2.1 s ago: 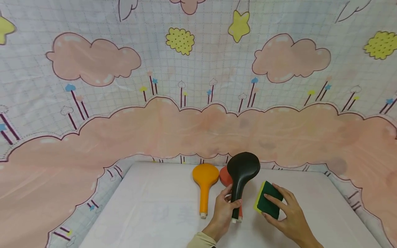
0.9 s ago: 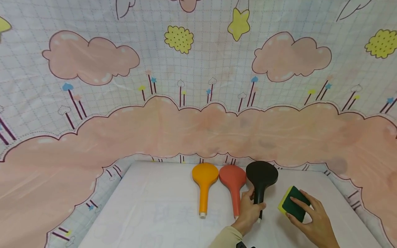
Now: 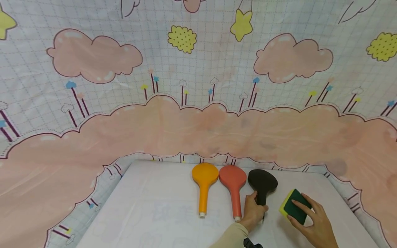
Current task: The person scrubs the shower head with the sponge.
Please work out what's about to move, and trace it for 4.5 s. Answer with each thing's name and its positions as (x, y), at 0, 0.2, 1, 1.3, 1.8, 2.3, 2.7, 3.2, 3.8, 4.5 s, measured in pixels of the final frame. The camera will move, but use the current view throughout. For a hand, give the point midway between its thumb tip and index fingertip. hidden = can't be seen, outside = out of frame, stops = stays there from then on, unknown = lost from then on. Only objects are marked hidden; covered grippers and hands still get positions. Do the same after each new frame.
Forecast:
green and yellow sponge: (295, 207) (295, 207) (291, 205) (288, 202) (275, 199) (268, 200) (266, 202) (267, 204) (269, 202) (268, 201)
left hand: (259, 200) (259, 200) (252, 197) (244, 194) (231, 196) (231, 198) (233, 200) (232, 201) (229, 201) (226, 198)
right hand: (285, 209) (285, 209) (281, 207) (277, 205) (266, 202) (258, 203) (256, 205) (257, 206) (259, 205) (258, 202)

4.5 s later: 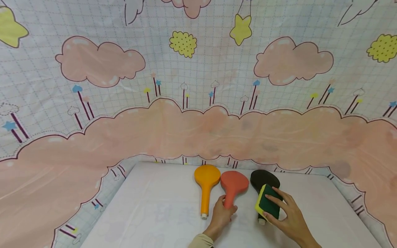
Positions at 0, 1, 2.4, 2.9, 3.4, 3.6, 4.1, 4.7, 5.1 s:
coral pink shower head: (233, 189) (232, 183) (227, 179) (226, 180) (227, 183) (226, 185) (226, 183) (228, 185) (230, 192)
green and yellow sponge: (269, 203) (264, 197) (243, 187) (242, 189) (251, 185) (254, 185) (245, 190) (256, 186) (261, 183)
left hand: (227, 200) (224, 198) (214, 198) (212, 200) (210, 203) (209, 204) (211, 202) (211, 205) (208, 210)
right hand: (260, 204) (256, 199) (234, 190) (232, 192) (242, 189) (244, 188) (236, 195) (247, 189) (253, 186)

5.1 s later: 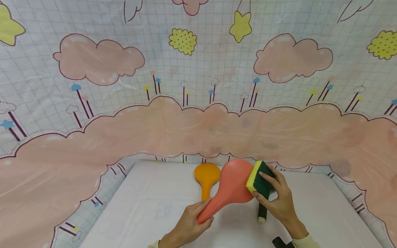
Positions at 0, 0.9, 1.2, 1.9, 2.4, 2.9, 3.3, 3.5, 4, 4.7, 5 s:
green and yellow sponge: (261, 180) (247, 188) (249, 188) (259, 181) (255, 181) (248, 185) (251, 181) (253, 180) (244, 183) (245, 179) (245, 178)
right hand: (253, 183) (237, 193) (238, 192) (251, 183) (246, 186) (237, 190) (242, 186) (243, 184) (233, 188) (235, 182) (234, 181)

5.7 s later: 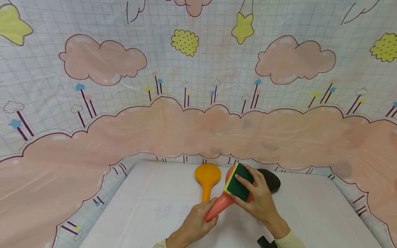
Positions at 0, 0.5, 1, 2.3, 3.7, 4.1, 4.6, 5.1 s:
coral pink shower head: (227, 195) (227, 186) (228, 177) (228, 179) (229, 184) (226, 186) (226, 184) (226, 181)
green and yellow sponge: (239, 182) (246, 179) (247, 178) (256, 180) (256, 185) (259, 185) (257, 182) (250, 189)
left hand: (215, 207) (213, 202) (215, 196) (216, 199) (216, 204) (214, 207) (213, 205) (213, 203)
right hand: (229, 187) (237, 182) (237, 180) (247, 182) (247, 189) (249, 188) (248, 186) (239, 195)

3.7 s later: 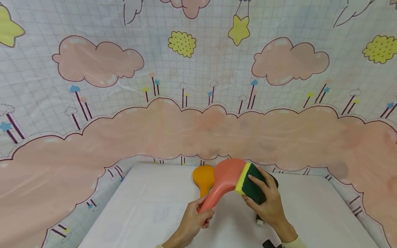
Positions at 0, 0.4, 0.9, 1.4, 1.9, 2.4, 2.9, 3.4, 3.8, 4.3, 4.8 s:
coral pink shower head: (225, 182) (222, 184) (222, 182) (223, 179) (223, 183) (226, 189) (229, 195) (227, 190) (226, 186) (226, 185) (226, 182)
green and yellow sponge: (251, 183) (254, 183) (253, 180) (246, 187) (252, 185) (258, 182) (262, 182) (258, 181) (253, 183) stops
left hand: (212, 201) (209, 204) (209, 202) (209, 200) (209, 203) (207, 209) (207, 213) (209, 208) (210, 204) (209, 202) (210, 200)
right hand: (242, 187) (245, 186) (244, 184) (235, 192) (242, 191) (250, 186) (254, 182) (249, 183) (245, 186) stops

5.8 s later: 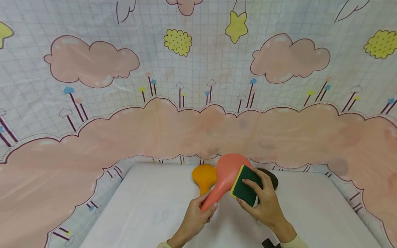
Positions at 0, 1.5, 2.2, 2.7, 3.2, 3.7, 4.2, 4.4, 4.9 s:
green and yellow sponge: (246, 185) (244, 182) (235, 191) (234, 192) (233, 191) (227, 199) (227, 202) (229, 196) (228, 197)
left hand: (213, 197) (212, 195) (212, 193) (213, 193) (213, 193) (212, 188) stops
right hand: (235, 191) (234, 188) (224, 197) (224, 198) (223, 198) (216, 207) (216, 209) (219, 204) (219, 204)

